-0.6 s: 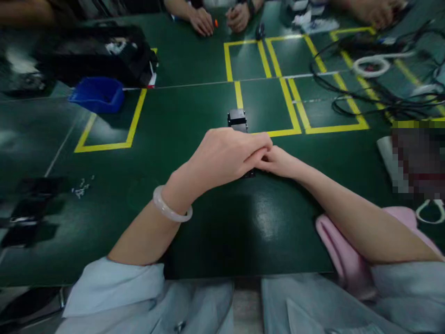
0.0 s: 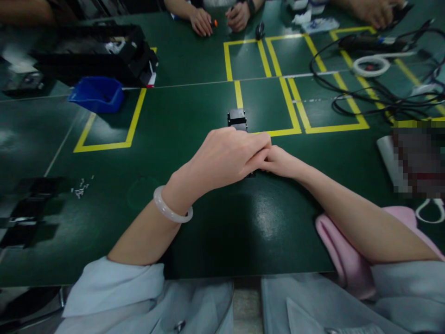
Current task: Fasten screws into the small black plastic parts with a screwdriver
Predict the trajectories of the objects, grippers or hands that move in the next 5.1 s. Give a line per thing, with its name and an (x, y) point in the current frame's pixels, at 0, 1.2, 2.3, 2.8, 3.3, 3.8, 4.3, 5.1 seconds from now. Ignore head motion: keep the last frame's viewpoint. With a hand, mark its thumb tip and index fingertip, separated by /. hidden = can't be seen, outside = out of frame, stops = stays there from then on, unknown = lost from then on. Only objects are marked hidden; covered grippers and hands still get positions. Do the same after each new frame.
right hand: (248, 163)/(253, 165) (247, 163)/(245, 159) (247, 163)/(252, 164) (248, 163)/(246, 162) (248, 163)/(246, 161) (247, 163)/(253, 164) stops

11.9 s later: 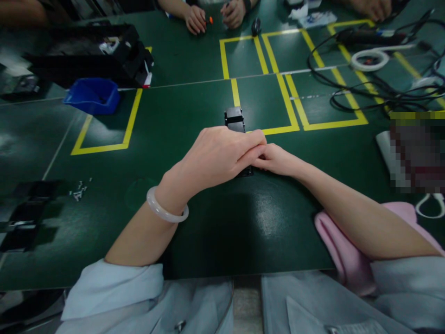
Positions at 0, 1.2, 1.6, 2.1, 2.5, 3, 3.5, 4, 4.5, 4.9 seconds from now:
small purple-handled screwdriver: hidden (254, 142) (254, 145) (255, 149) (247, 153) (236, 155) stops
left hand: (263, 149)/(255, 152) (264, 145)/(270, 124) (240, 125)/(253, 115) (258, 176)/(243, 146) (248, 174)/(242, 159) (234, 177)/(231, 168) (235, 175)/(233, 173) stops
right hand: (245, 161)/(245, 160) (252, 158)/(254, 153) (248, 157)/(256, 154) (248, 156)/(253, 153) (240, 154)/(242, 151) (222, 157)/(234, 152) (226, 156)/(235, 152) (228, 157)/(231, 150) (228, 159)/(233, 153) (229, 159)/(232, 155)

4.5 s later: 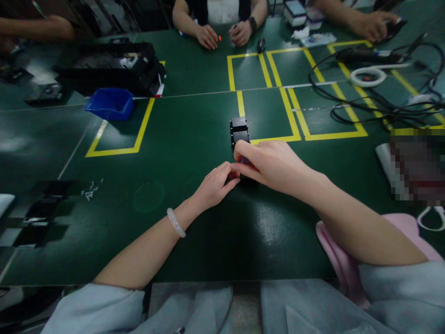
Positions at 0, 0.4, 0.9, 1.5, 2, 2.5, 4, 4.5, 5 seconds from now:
small purple-handled screwdriver: (242, 161) (242, 161) (242, 161) (242, 161) (242, 161) (246, 158) (256, 151) stops
left hand: (239, 179)/(235, 178) (238, 179)/(236, 178) (237, 178)/(236, 177) (238, 181)/(237, 178) (238, 180)/(237, 178) (237, 178)/(236, 176) (87, 190)/(84, 191) (89, 185)/(88, 188) unknown
right hand: (233, 166)/(238, 161) (234, 166)/(237, 162) (234, 165)/(236, 160) (235, 165)/(238, 163) (235, 166)/(237, 163) (238, 162)/(239, 162) (263, 166)/(252, 160) stops

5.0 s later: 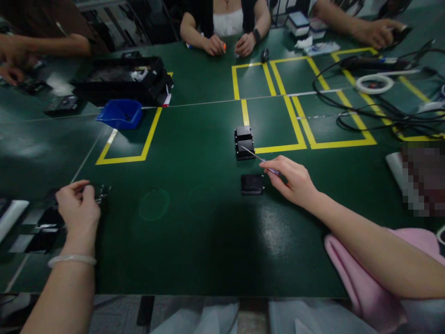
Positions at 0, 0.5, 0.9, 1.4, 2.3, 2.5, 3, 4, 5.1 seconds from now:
small black plastic housing: (252, 185) (252, 185) (252, 184) (251, 184) (249, 182) (249, 182) (249, 182) (248, 182) (240, 180)
small purple-handled screwdriver: (264, 161) (265, 162) (269, 160) (280, 157) (275, 159) (276, 162) (276, 165) (269, 170) (273, 167)
right hand: (270, 174)/(258, 169) (271, 171)/(260, 167) (272, 166)/(265, 160) (283, 154)/(276, 155) (265, 157)/(269, 165) (267, 160)/(270, 168) (265, 163)/(270, 170) (260, 171)/(264, 173) (265, 166)/(269, 169)

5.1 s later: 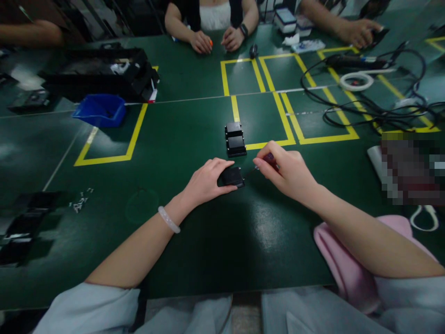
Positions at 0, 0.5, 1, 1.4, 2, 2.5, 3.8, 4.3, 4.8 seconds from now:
small black plastic housing: (232, 177) (233, 177) (230, 174) (228, 173) (223, 171) (226, 173) (227, 171) stops
small purple-handled screwdriver: (263, 162) (260, 170) (260, 170) (259, 178) stops
left hand: (237, 188)/(235, 165) (235, 184)/(231, 171) (235, 174)/(235, 166) (234, 181)/(231, 156) (231, 178)/(224, 159) (236, 179)/(228, 163) (235, 179)/(230, 160) stops
right hand: (255, 162)/(259, 165) (251, 172)/(255, 175) (252, 172)/(255, 174) (255, 180)/(260, 182) (254, 183)/(253, 182) (255, 184)/(258, 188) (254, 186)/(258, 190) (256, 185)/(258, 187) (256, 183)/(257, 186)

